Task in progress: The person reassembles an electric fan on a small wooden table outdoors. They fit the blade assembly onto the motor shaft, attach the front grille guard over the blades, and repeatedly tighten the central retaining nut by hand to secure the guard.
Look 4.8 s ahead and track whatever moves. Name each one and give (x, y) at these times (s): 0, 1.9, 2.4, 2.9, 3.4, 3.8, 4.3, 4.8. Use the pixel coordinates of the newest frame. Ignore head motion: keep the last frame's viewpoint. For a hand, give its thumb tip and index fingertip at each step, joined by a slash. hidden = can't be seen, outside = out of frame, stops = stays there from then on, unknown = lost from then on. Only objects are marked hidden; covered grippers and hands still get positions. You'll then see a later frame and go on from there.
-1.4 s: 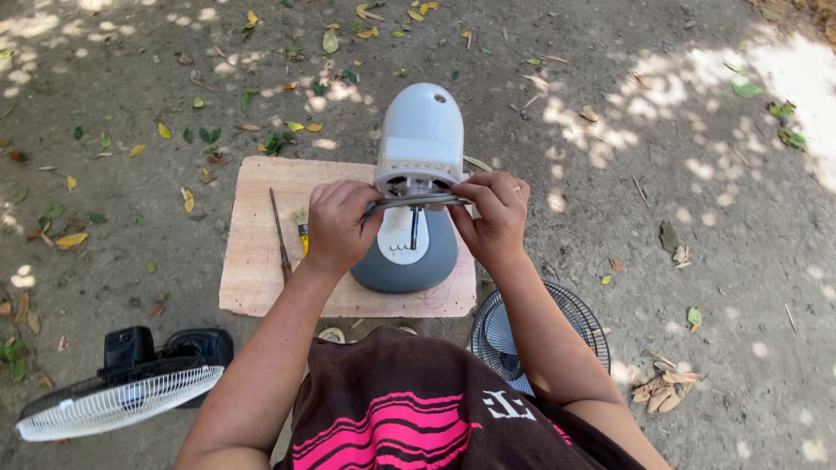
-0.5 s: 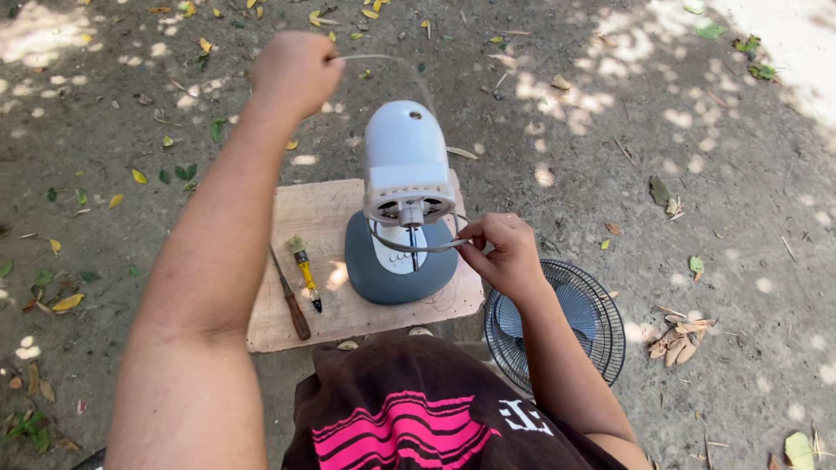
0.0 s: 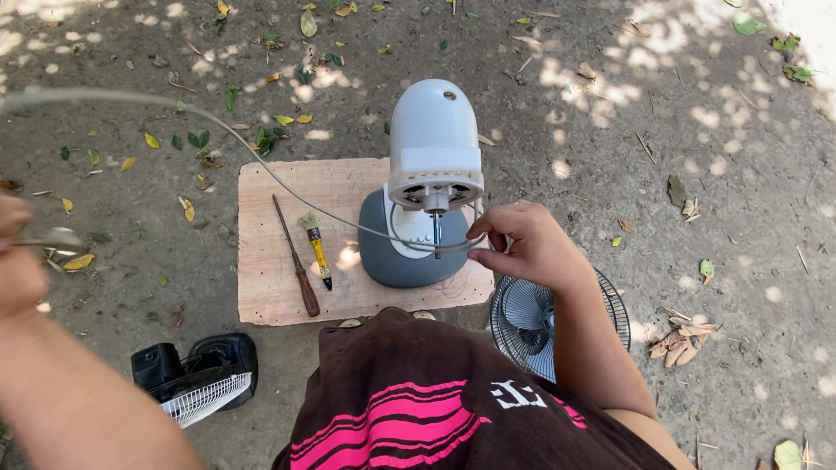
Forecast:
gray power cord: (327, 213) (348, 129) (368, 146) (389, 298) (350, 317) (372, 301) (346, 287) (448, 266)
left hand: (38, 205)/(41, 213) (260, 200)/(268, 210) (317, 206)/(310, 197) (347, 243)/(354, 238) (327, 194)/(331, 185) (321, 242)/(335, 225) (318, 254)/(313, 222) (371, 326)/(376, 306)
right hand: (470, 257)/(473, 238) (488, 38)/(490, 35) (305, 22)/(302, 60) (489, 299)/(490, 270) (373, 313)/(383, 302) (410, 322)/(415, 305) (369, 286)/(394, 249) (386, 303)/(404, 261)

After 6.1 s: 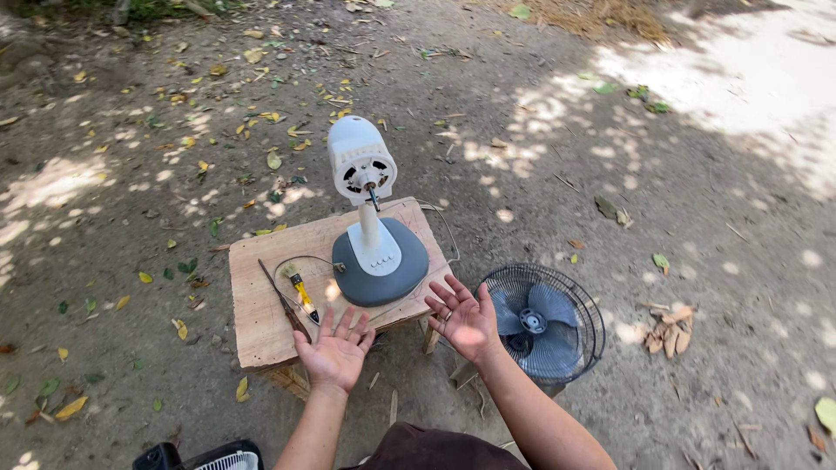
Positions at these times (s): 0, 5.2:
left hand: (292, 330)/(334, 306) (445, 340)/(446, 342)
right hand: (483, 282)/(446, 278) (532, 384)/(529, 389)

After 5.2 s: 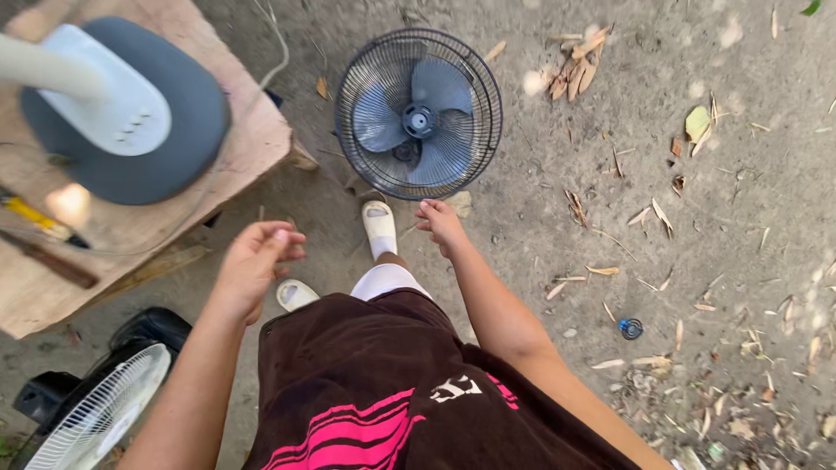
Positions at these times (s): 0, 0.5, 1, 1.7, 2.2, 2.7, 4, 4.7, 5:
black wire rear fan grille: (418, 117) (418, 117) (416, 123) (434, 92) (369, 60) (345, 63) (208, 186) (52, 117) (102, 90)
black plastic retaining nut: (406, 151) (406, 151) (406, 151) (406, 151) (406, 151) (403, 164) (429, 199) (327, 208) (342, 109)
right hand: (418, 201)/(418, 200) (445, 205)/(452, 204) (450, 192)/(451, 199) (473, 188)/(470, 175) (410, 166)/(414, 148) (391, 172)/(408, 148) (441, 169)/(422, 176) (321, 187)/(306, 179) (331, 95)/(319, 79)

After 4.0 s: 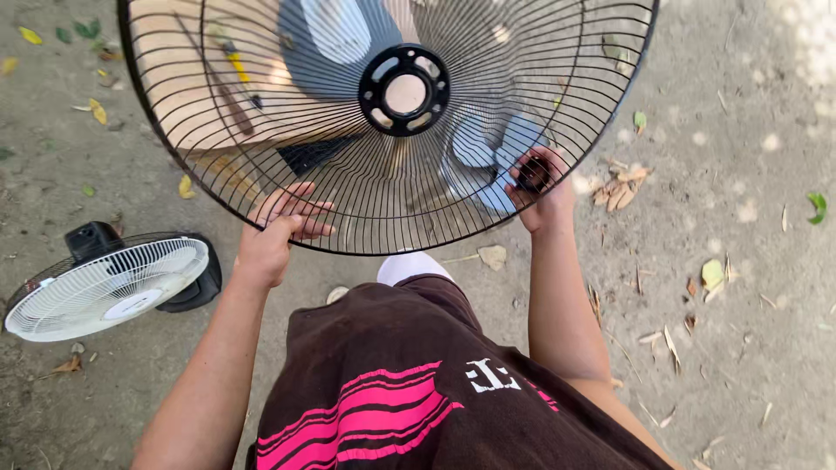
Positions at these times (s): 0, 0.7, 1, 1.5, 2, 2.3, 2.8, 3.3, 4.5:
black wire rear fan grille: (402, 91) (352, 7) (362, 19) outside outside outside outside outside outside
black plastic retaining nut: (533, 174) (466, 143) (506, 83) outside outside outside outside outside outside
left hand: (297, 219)/(310, 186) (328, 186)/(324, 151) (185, 106)/(172, 78) outside outside outside outside outside outside
right hand: (553, 150)/(535, 153) (474, 122)/(466, 114) (507, 69)/(502, 59) outside outside outside outside outside outside

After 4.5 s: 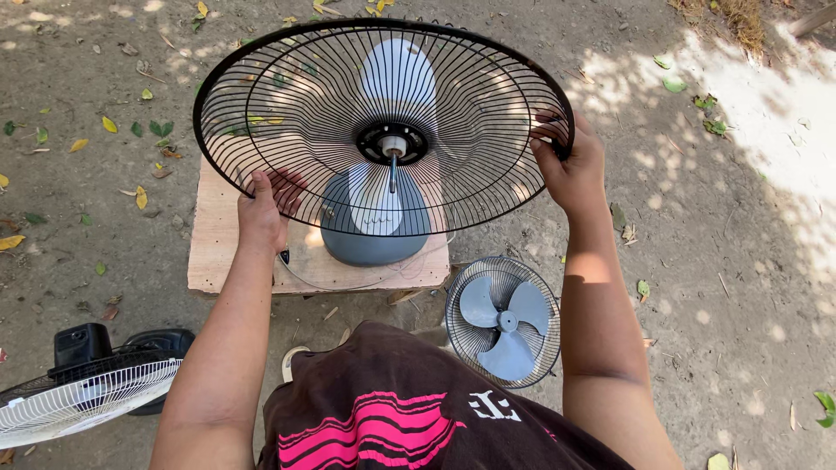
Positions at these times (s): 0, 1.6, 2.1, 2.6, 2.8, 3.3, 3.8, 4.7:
black wire rear fan grille: (391, 137) (395, 146) (398, 140) (398, 147) (400, 147) (396, 148) (391, 154) (409, 145)
black plastic retaining nut: (558, 138) (546, 155) (552, 145) (551, 153) (554, 154) (556, 144) (557, 157) (581, 167)
right hand: (535, 143)/(536, 131) (529, 150)/(532, 141) (534, 146)/(536, 135) (535, 154)/(539, 144) (537, 154)/(541, 142) (536, 147)/(540, 133) (538, 155)/(545, 148) (556, 162)/(571, 155)

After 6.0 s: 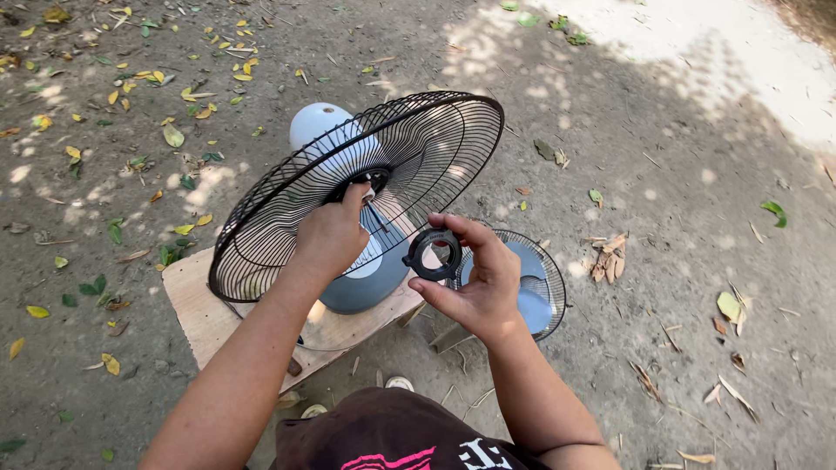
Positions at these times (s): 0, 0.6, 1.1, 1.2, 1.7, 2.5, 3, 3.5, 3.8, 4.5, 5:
black plastic retaining nut: (434, 255) (408, 245) (372, 208) (370, 204) (368, 204) (370, 200) (370, 204) (371, 200) (376, 202) stops
left hand: (360, 227)/(362, 186) (362, 234)/(364, 187) (356, 236)/(359, 188) (355, 234)/(358, 188) (354, 234)/(355, 188) (255, 221)/(259, 178) (254, 196)/(264, 158) (272, 196)/(275, 159) (277, 196)/(282, 159) (285, 192)/(290, 156) (285, 194)/(288, 159)
right hand: (414, 280)/(450, 218) (390, 259)/(425, 228) (360, 225)/(385, 199) (358, 221)/(382, 194) (358, 218)/(380, 189) (361, 216)/(384, 189) (359, 217)/(386, 192) (359, 215)/(387, 191) (362, 215)/(390, 195) stops

